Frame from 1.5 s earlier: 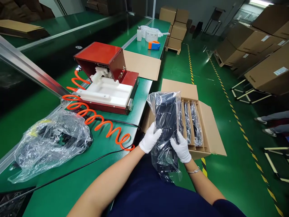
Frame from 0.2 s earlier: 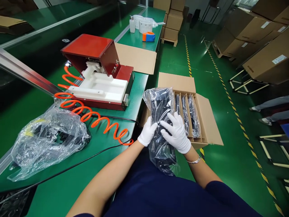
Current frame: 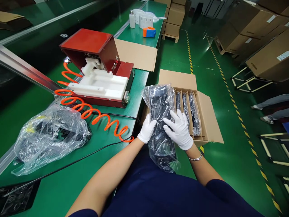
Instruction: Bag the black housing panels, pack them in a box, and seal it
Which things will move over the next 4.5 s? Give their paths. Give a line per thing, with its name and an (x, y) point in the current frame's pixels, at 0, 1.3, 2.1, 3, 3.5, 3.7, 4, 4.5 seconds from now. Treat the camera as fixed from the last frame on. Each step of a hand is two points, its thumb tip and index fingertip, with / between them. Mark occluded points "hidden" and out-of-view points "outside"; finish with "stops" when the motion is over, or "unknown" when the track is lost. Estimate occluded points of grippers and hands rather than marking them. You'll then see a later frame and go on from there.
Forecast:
left hand: (157, 119)/(156, 113) (155, 124)/(158, 116) (155, 122)/(157, 112) (157, 120)/(158, 112) (154, 118)/(156, 113) (153, 116)/(155, 113) (151, 115)/(153, 114) (149, 117)/(150, 110)
right hand: (165, 126)/(163, 120) (170, 130)/(168, 124) (169, 130)/(169, 120) (159, 121)/(160, 110) (162, 131)/(159, 126) (172, 127)/(168, 124) (168, 137)/(166, 138) (166, 136)/(163, 129)

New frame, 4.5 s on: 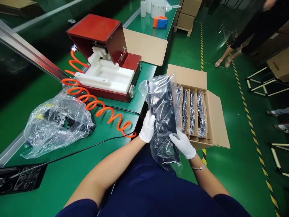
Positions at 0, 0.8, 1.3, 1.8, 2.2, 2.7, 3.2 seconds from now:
black housing panel in clear bag: (163, 122) (165, 124) (160, 116) (160, 121) (162, 122) (163, 124) (164, 124)
left hand: (154, 114)/(155, 107) (160, 115)/(161, 108) (155, 112)/(156, 110) (156, 113)/(156, 108) (156, 114)/(156, 108) (158, 114)/(159, 109) (159, 116)/(159, 109)

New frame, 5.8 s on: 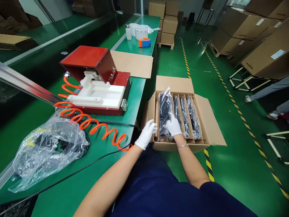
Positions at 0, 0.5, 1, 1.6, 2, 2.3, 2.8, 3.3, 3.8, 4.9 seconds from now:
black housing panel in clear bag: (169, 113) (169, 113) (173, 115) (164, 125) (163, 126) (163, 129) (163, 134) (163, 132) (180, 119) (171, 115)
left hand: (154, 123)/(154, 121) (156, 124)/(155, 121) (157, 126)/(155, 121) (156, 126)/(158, 119) (157, 126)/(159, 119) (157, 125)/(158, 119) (155, 124)/(156, 123) (155, 124)/(155, 123) (163, 133)/(163, 125) (166, 137)/(165, 130)
right hand: (170, 121)/(171, 114) (170, 118)/(169, 117) (175, 120)/(174, 115) (174, 130)/(173, 121) (173, 132)/(171, 122) (172, 132)/(171, 121) (172, 131)/(169, 122) (171, 132)/(169, 122) (186, 121)/(184, 112) (171, 117)/(170, 116)

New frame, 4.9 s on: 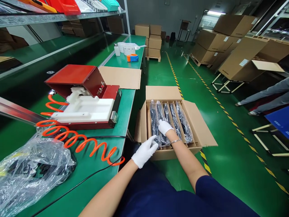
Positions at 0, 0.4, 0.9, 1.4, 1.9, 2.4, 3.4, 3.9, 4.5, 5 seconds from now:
black housing panel in clear bag: (168, 117) (168, 119) (176, 115) (156, 129) (155, 130) (156, 131) (154, 136) (154, 136) (177, 127) (169, 125)
left hand: (157, 145)/(157, 137) (157, 145)/(157, 138) (156, 143)/(156, 135) (148, 142)/(148, 128) (148, 142)/(149, 129) (149, 143)/(148, 128) (145, 137)/(147, 127) (145, 136)/(148, 128) (156, 143)/(155, 133) (157, 144)/(156, 135)
right hand: (162, 124)/(161, 123) (170, 128)/(170, 123) (182, 122)/(183, 113) (164, 137)/(164, 128) (164, 137)/(163, 128) (164, 138)/(163, 128) (162, 136)/(160, 127) (162, 137)/(160, 127) (183, 126)/(180, 119) (170, 120)/(168, 120)

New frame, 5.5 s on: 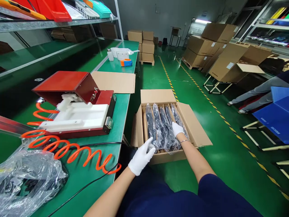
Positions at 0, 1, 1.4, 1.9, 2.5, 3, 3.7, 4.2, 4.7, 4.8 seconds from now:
black housing panel in clear bag: (172, 122) (153, 136) (151, 136) (150, 136) (148, 140) (148, 139) (178, 129) (175, 130) stops
black housing panel in clear bag: (179, 121) (179, 121) (179, 121) (179, 121) (179, 121) (179, 121) (179, 121) (179, 121) (182, 121) (186, 112)
left hand: (154, 149)/(153, 139) (144, 150)/(145, 134) (145, 150)/(147, 134) (146, 150)/(146, 134) (143, 145)/(144, 133) (143, 145)/(145, 133) (154, 149)/(153, 139) (156, 150)/(154, 140) stops
right hand: (171, 126)/(172, 125) (163, 141)/(161, 130) (163, 140)/(160, 129) (162, 140)/(160, 129) (162, 138)/(158, 129) (161, 139)/(158, 129) (181, 128)/(178, 122) (179, 125)/(178, 123) (187, 122)/(185, 119) (194, 117)/(192, 113)

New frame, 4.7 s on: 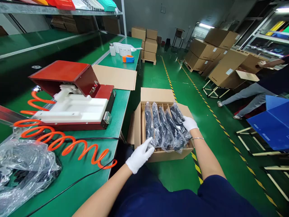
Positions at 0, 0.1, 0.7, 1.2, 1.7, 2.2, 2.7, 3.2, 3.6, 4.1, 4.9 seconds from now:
black housing panel in clear bag: (180, 121) (185, 112) (144, 131) (140, 133) (142, 131) (141, 133) (142, 131) (142, 133) stops
left hand: (153, 148)/(153, 139) (153, 147)/(154, 139) (141, 144)/(141, 130) (136, 143)/(135, 129) (140, 144)/(138, 130) (137, 140)/(135, 127) (138, 143)/(136, 129) (139, 143)/(135, 128) (139, 144)/(136, 128) (139, 144)/(138, 130) (136, 139)/(135, 127)
right hand: (185, 122)/(183, 119) (192, 117)/(190, 113) (158, 138)/(156, 130) (155, 139)/(153, 130) (156, 140)/(155, 131) (153, 141)/(152, 130) (156, 141)/(154, 132) (156, 141)/(155, 133) (156, 141)/(155, 133) (157, 142)/(155, 134) (154, 139)/(153, 132)

